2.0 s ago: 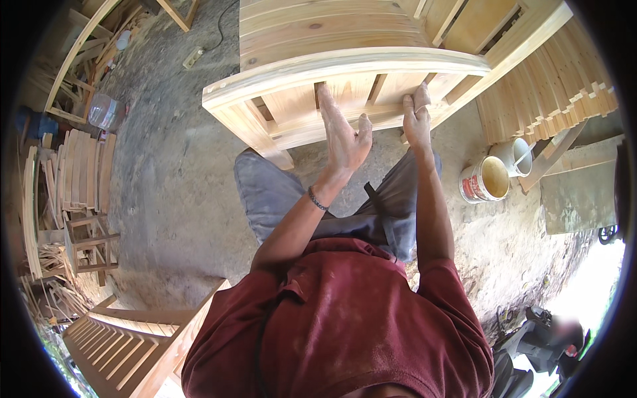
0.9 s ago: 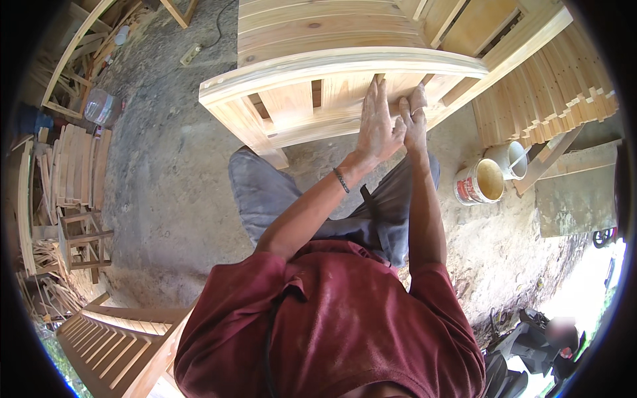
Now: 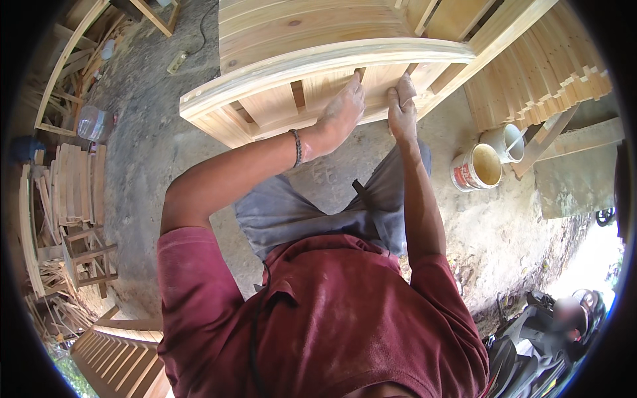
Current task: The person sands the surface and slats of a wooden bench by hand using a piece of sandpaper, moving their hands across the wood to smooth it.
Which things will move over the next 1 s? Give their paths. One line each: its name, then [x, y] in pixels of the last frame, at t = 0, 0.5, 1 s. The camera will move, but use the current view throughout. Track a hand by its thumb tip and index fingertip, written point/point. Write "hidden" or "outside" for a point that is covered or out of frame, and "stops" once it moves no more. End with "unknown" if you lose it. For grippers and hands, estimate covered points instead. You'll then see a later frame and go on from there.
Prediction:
left hand: [345, 111]/[354, 97] [404, 306]/[403, 278] [417, 315]/[431, 298]

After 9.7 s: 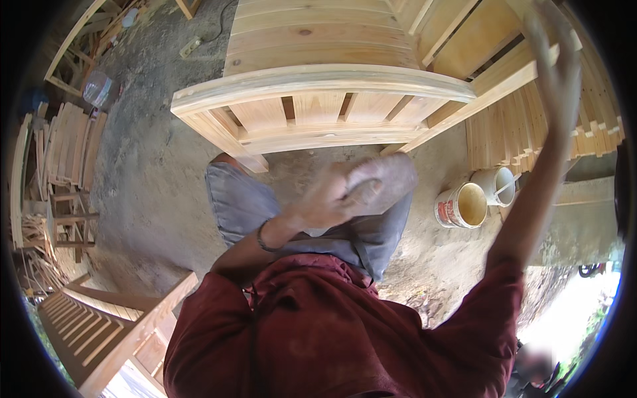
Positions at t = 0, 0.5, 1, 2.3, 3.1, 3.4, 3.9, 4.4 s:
piece of sandpaper: [386, 181] [353, 204] [414, 110] [401, 114] [403, 116] [400, 115] [415, 112] [412, 106]
left hand: [384, 195]/[387, 171] [337, 163]/[330, 128] [272, 60]/[256, 63] [278, 66]/[261, 67] [280, 67]/[260, 69] [280, 68]/[260, 70] [281, 68]/[258, 74] [279, 67]/[252, 77]
right hand: [524, 58]/[524, 38] [372, 202]/[362, 182] [406, 118]/[419, 99] [397, 114]/[400, 95] [400, 118]/[404, 95] [400, 116]/[401, 99] [398, 122]/[403, 97] [404, 110]/[398, 107]

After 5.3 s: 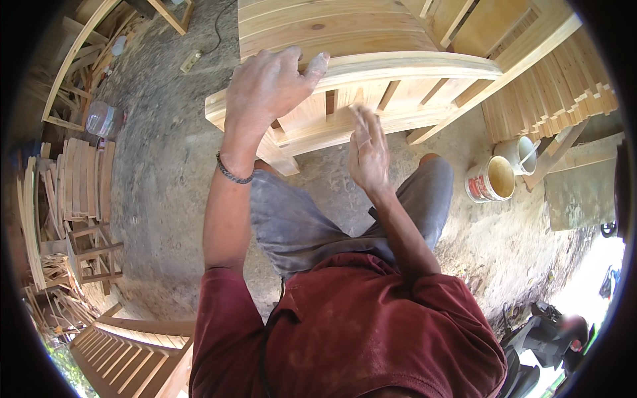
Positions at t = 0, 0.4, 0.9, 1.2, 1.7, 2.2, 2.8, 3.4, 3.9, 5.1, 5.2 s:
piece of sandpaper: [362, 119] [344, 123] [340, 103] [339, 103] [338, 106] [337, 109] [337, 106] [341, 103] [338, 111] [337, 109] [343, 103]
left hand: [322, 59]/[289, 73] [323, 60]/[289, 72] [321, 60]/[290, 66] [319, 63]/[288, 67] [320, 62]/[293, 62] [322, 61]/[293, 59] [322, 61]/[291, 60] [321, 64]/[293, 63] [324, 60]/[294, 59] [319, 62]/[291, 61] [320, 62]/[290, 66]
right hand: [363, 136]/[359, 108] [347, 137]/[344, 111] [321, 118]/[325, 89] [325, 118]/[325, 86] [327, 114]/[326, 88] [329, 121]/[330, 87] [328, 120]/[330, 87] [331, 115]/[326, 93] [331, 116]/[323, 104] [331, 121]/[325, 103] [332, 117]/[326, 97]

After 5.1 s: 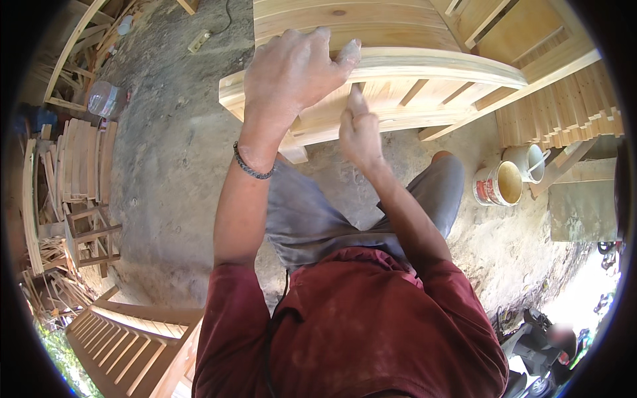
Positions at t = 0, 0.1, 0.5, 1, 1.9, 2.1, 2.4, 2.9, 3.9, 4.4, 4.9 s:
piece of sandpaper: [357, 100] [365, 96] [356, 104] [358, 101] [373, 146] [378, 178] [393, 180] [278, 141] [295, 106] [296, 105] [294, 116]
left hand: [347, 50]/[314, 46] [347, 50]/[312, 51] [347, 52]/[316, 49] [346, 49]/[315, 47] [349, 48]/[314, 52] [349, 49]/[316, 52] [326, 72]/[295, 55] [284, 50]/[277, 58] [287, 50]/[271, 60] [281, 49]/[269, 43] [284, 51]/[275, 48]
right hand: [350, 113]/[346, 93] [352, 109]/[346, 87] [346, 112]/[347, 91] [348, 111]/[350, 85] [380, 168]/[373, 157] [396, 186]/[385, 174] [409, 186]/[396, 172] [295, 162]/[284, 138] [278, 125]/[288, 85] [273, 143]/[287, 94] [270, 144]/[285, 97]

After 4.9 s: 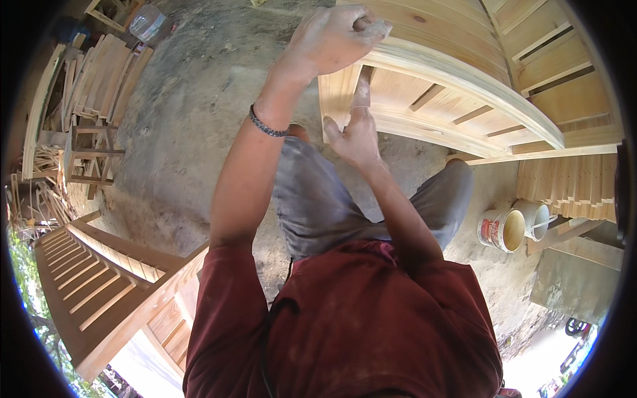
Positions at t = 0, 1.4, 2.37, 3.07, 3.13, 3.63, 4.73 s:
piece of sandpaper: [362, 93] [365, 86] [362, 93] [363, 76] [363, 83] [363, 77] [359, 88]
left hand: [384, 30]/[369, 25] [369, 17]/[364, 16] [366, 16]/[362, 15] [363, 16]/[359, 19] [364, 17]/[360, 18] [362, 13]/[362, 18] [365, 18]/[363, 24]
right hand: [329, 110]/[360, 72] [322, 106]/[352, 70] [329, 107]/[353, 65] [326, 110]/[356, 62] [323, 109]/[361, 65] [319, 112]/[351, 59] [317, 130]/[363, 80]

